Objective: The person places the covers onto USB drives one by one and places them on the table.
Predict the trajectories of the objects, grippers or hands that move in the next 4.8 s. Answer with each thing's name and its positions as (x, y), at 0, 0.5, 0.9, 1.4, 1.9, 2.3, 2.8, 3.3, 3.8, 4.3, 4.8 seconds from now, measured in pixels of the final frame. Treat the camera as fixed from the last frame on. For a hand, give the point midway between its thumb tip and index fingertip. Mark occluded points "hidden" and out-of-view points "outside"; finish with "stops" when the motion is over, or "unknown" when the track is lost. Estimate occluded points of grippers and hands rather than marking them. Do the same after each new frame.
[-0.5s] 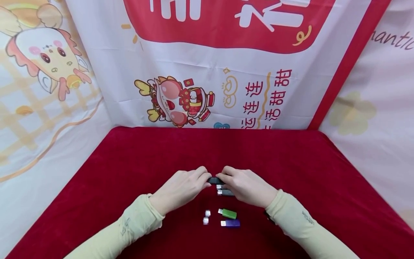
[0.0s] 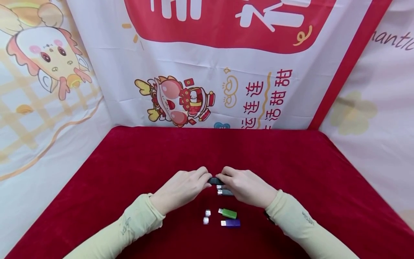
black USB drive: (217, 181) (217, 182) (217, 181) (217, 184) (219, 184) (221, 183) (226, 191) (226, 196) stops
left hand: (206, 183) (206, 183) (206, 183) (206, 184) (207, 185) (207, 185) (206, 185) (206, 186) (206, 188) (205, 191) (204, 192)
right hand: (218, 184) (217, 185) (217, 185) (218, 188) (218, 188) (220, 187) (225, 194) (225, 197) stops

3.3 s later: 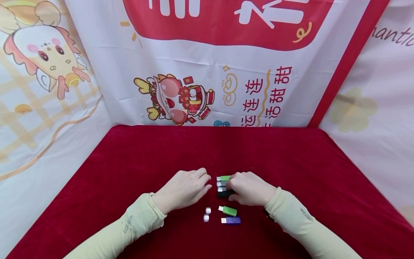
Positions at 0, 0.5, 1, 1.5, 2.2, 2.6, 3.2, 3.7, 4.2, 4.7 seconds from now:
green USB drive: (228, 211) (228, 211) (228, 211) (228, 211) (228, 211) (228, 211) (228, 209) (229, 207) (230, 202) (230, 194)
left hand: (206, 184) (205, 186) (205, 189) (204, 190) (202, 193) (202, 195) (201, 197) (200, 197) (201, 197) (201, 201)
right hand: (225, 196) (227, 198) (227, 198) (225, 198) (225, 209) (226, 211) (229, 211) (230, 209) (229, 204) (228, 197)

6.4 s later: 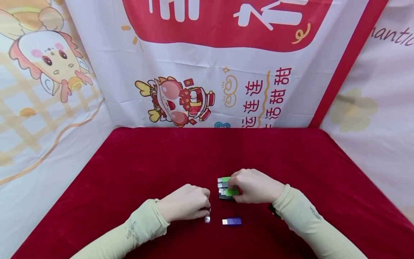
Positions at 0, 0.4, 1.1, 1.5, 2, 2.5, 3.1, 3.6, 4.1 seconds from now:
clear USB cap: (208, 210) (208, 209) (206, 206) (205, 204) (205, 203) (207, 196) (209, 190) (212, 193) (213, 194)
left hand: (203, 211) (203, 211) (199, 205) (198, 203) (199, 202) (201, 196) (204, 192) (207, 196) (208, 196)

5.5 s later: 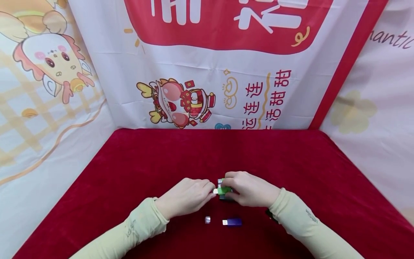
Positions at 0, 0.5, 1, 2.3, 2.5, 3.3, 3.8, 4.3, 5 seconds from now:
green USB drive: (223, 191) (222, 190) (223, 190) (223, 191) (222, 191) (224, 195) (224, 196) (230, 200) (229, 206)
clear USB cap: (214, 191) (215, 190) (215, 190) (215, 190) (215, 191) (217, 195) (216, 196) (224, 201) (222, 206)
left hand: (209, 193) (209, 192) (209, 193) (209, 193) (209, 193) (209, 198) (209, 199) (205, 200) (203, 201)
right hand: (221, 193) (221, 193) (223, 193) (223, 193) (223, 193) (223, 198) (223, 198) (230, 202) (230, 208)

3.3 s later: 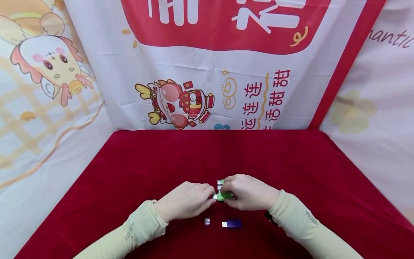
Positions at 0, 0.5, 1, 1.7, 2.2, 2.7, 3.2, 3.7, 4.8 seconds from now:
green USB drive: (223, 196) (222, 197) (229, 202) (227, 207) stops
clear USB cap: (215, 196) (215, 197) (222, 202) (221, 207) stops
left hand: (208, 199) (207, 200) (204, 201) (202, 202) (202, 204) (201, 204) (201, 201) (201, 204) (198, 205)
right hand: (222, 199) (222, 199) (229, 203) (229, 209) (229, 211) (228, 208) (228, 214) (233, 230) (232, 219)

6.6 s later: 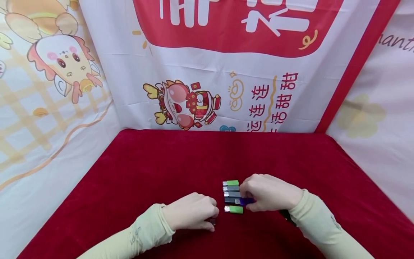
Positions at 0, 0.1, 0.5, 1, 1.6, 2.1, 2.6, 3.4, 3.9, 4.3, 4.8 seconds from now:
blue USB drive: (245, 201) (245, 201) (245, 200) (246, 200) (244, 197) (240, 198) (236, 195) (233, 196) stops
clear USB cap: (212, 222) (212, 221) (212, 218) (212, 214) (209, 193) (211, 194) (215, 195) (220, 196) stops
left hand: (208, 226) (208, 226) (208, 224) (207, 215) (206, 195) (207, 195) (213, 196) (216, 198) stops
right hand: (243, 203) (243, 204) (242, 203) (244, 203) (242, 200) (236, 200) (232, 199) stops

